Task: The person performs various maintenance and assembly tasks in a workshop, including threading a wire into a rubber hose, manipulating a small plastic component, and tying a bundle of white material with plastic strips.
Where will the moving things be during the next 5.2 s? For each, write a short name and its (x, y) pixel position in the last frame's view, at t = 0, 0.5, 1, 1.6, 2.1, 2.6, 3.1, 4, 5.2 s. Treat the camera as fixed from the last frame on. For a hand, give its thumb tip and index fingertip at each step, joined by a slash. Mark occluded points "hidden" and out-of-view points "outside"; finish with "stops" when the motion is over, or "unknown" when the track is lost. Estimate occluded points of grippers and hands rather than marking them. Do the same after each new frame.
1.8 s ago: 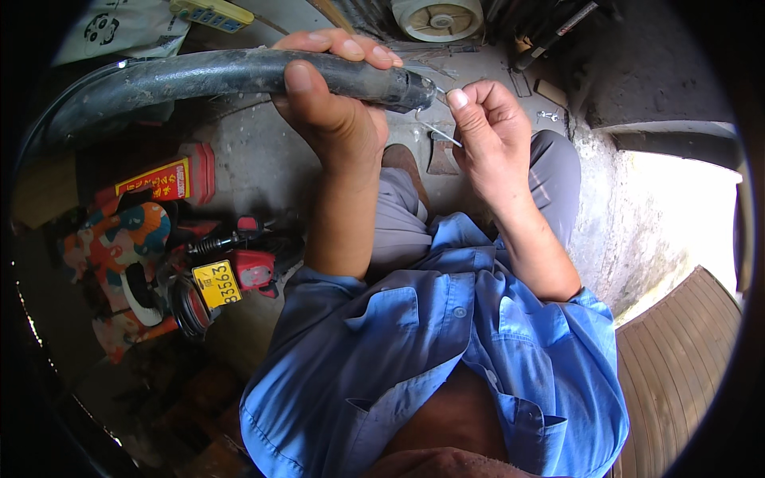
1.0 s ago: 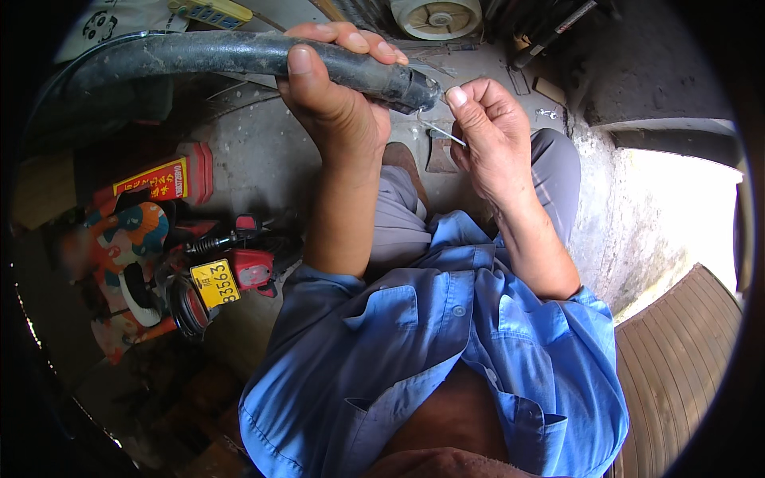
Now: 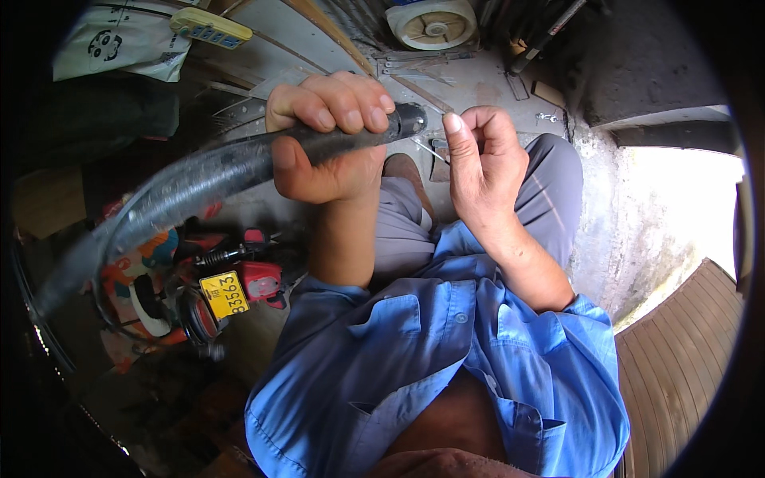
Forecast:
black bicycle floor pump with hose and wire foot: (215, 174) (211, 192) (207, 213) (205, 182) (210, 170) (303, 22) (337, 27) (429, 31) (624, 54)
right hand: (446, 119)/(460, 129) (443, 132)/(464, 138) (444, 121)/(465, 127) (444, 115)/(467, 123) (428, 122)/(450, 114) (440, 123)/(443, 98) (442, 28)/(430, 50) (421, 101)/(449, 74) (587, 42)/(589, 38)

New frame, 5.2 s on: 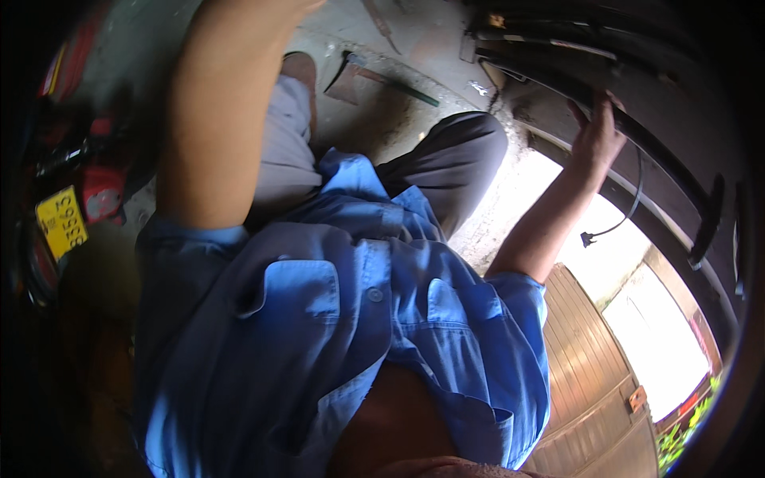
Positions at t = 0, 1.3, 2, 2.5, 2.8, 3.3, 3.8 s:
black bicycle floor pump with hose and wire foot: (622, 122) (541, 10) (556, 30) (560, 39) (551, 33) (538, 21) (587, 123)
right hand: (601, 90)/(600, 85) (563, 12)/(548, 10) (519, 4)/outside (518, 8)/outside (514, 5)/outside (533, 22)/(518, 20) (564, 85)/(557, 89)

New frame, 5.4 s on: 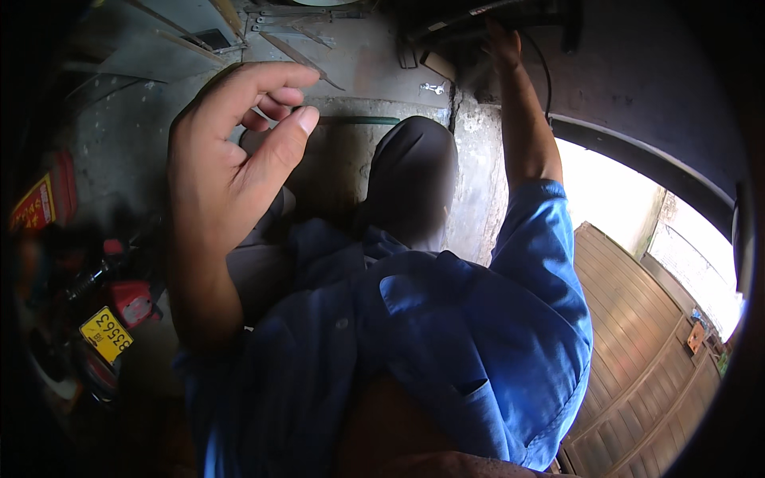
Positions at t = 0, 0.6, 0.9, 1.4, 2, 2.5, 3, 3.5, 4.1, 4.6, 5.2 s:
black bicycle floor pump with hose and wire foot: (508, 20) (505, 25) (505, 25) (505, 25) (505, 25) (505, 25) (505, 25) (505, 25) (523, 57) (557, 133) (548, 151)
small dark gray plastic end cap: (301, 117) (301, 117) (301, 117) (309, 109) (284, 77) (274, 68) (314, 52) (267, 59) (317, 50) (351, 10) (569, 247)
left hand: (296, 115)/(305, 75) (324, 125)/(332, 85) (281, 85)/(288, 55) (182, 81)/(196, 40) (185, 90)/(190, 55) (258, 76)/(266, 46) (294, 68)/(307, 39) (255, 72)/(260, 57) (298, 62)/(307, 53) (371, 33)/(349, 16) (490, 169)/(524, 46)
right hand: (491, 18)/(487, 17) (500, 37)/(495, 39) (502, 100)/(497, 98) (311, 117)/(326, 100) (289, 85)/(295, 85) (287, 85)/(301, 67) (335, 74)/(338, 61) (494, 28)/(492, 32) (498, 41)/(501, 52) (611, 171)/(604, 165) (585, 151)/(576, 148)

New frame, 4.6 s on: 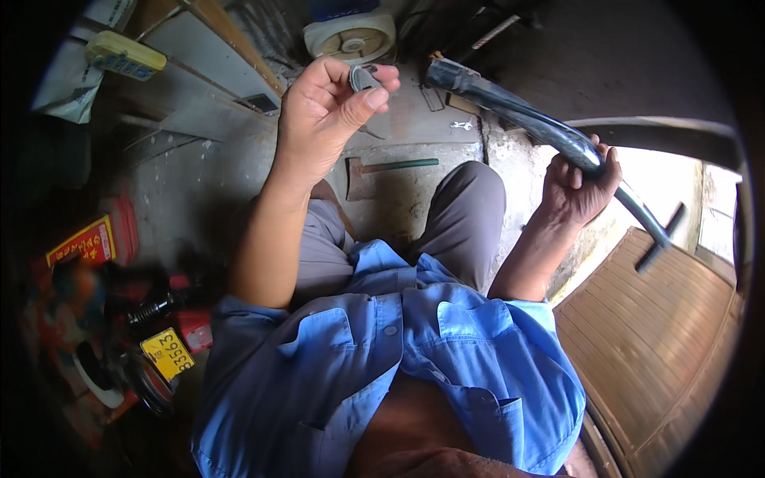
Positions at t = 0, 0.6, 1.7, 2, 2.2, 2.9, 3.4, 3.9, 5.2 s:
black bicycle floor pump with hose and wire foot: (552, 133) (553, 152) (540, 134) (541, 135) (542, 136) (539, 136) (536, 133) (534, 135) (496, 111)
small dark gray plastic end cap: (365, 81) (441, 155) (438, 123) (445, 128) (450, 131) (403, 103) (389, 118) (389, 115) (343, 50)
left hand: (383, 92)/(367, 82) (473, 163)/(466, 76) (460, 154)/(461, 64) (467, 156)/(470, 77) (472, 144)/(473, 76) (404, 52)/(439, 63) (417, 57)/(441, 73) (422, 58)/(442, 71) (416, 50)/(387, 8)
right hand: (615, 152)/(606, 149) (591, 144)/(581, 144) (594, 142)/(582, 137) (592, 139)/(579, 135) (590, 138)/(578, 136) (614, 177)/(612, 166) (611, 174)/(609, 160) (610, 181)/(613, 169) (570, 168)/(580, 150)

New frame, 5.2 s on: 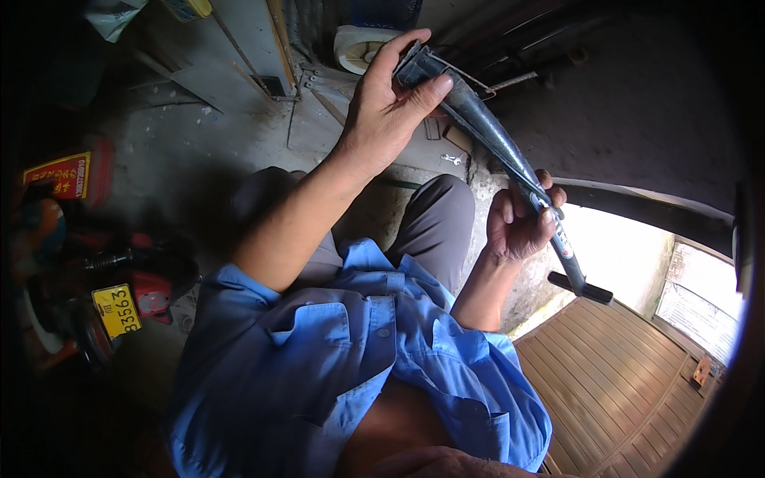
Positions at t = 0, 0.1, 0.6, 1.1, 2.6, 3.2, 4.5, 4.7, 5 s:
black bicycle floor pump with hose and wire foot: (502, 149) (494, 143) (452, 106) (384, 106) (354, 150) (369, 137) (385, 114) (388, 110) (382, 104)
small dark gray plastic end cap: (408, 62) (405, 56) (402, 53) (360, 76) (326, 62) (359, 54) (373, 57) stops
left hand: (448, 80)/(433, 35) (444, 76)/(429, 29) (434, 80)/(425, 21) (384, 102)/(389, 41) (339, 98)/(328, 44) (353, 82)/(361, 34) (352, 61)/(373, 45) (365, 65)/(381, 48) (338, 51)/(374, 43)
right hand: (548, 215)/(560, 200) (538, 204)/(547, 188) (466, 143)/(430, 144) (383, 110)/(411, 97) (374, 83)/(381, 94) (375, 112)/(391, 102) (347, 136)/(374, 105) (359, 130)/(379, 106) (367, 117)/(376, 104)

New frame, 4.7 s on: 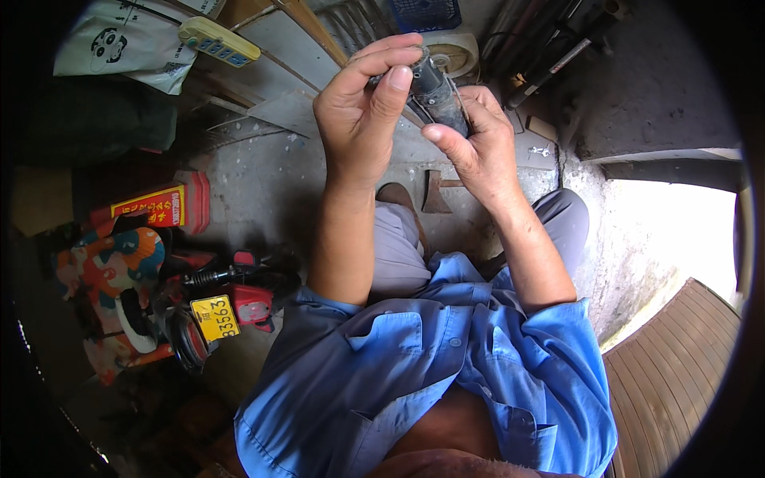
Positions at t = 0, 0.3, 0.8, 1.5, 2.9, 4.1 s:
black bicycle floor pump with hose and wire foot: (442, 109) (437, 104) (427, 101) (417, 149) (421, 176) (407, 144)
small dark gray plastic end cap: (409, 60) (407, 61) (395, 53) (391, 66) (428, 89) (400, 136)
left hand: (401, 70)/(413, 51) (372, 64)/(408, 47) (346, 76)/(393, 42) (353, 69)/(385, 52) (446, 118)/(430, 67) (384, 143)/(402, 103)
right hand: (422, 133)/(440, 107) (426, 120)/(438, 106) (415, 118)/(432, 97) (421, 123)/(431, 112) (475, 85)/(485, 86) (445, 128)/(457, 129)

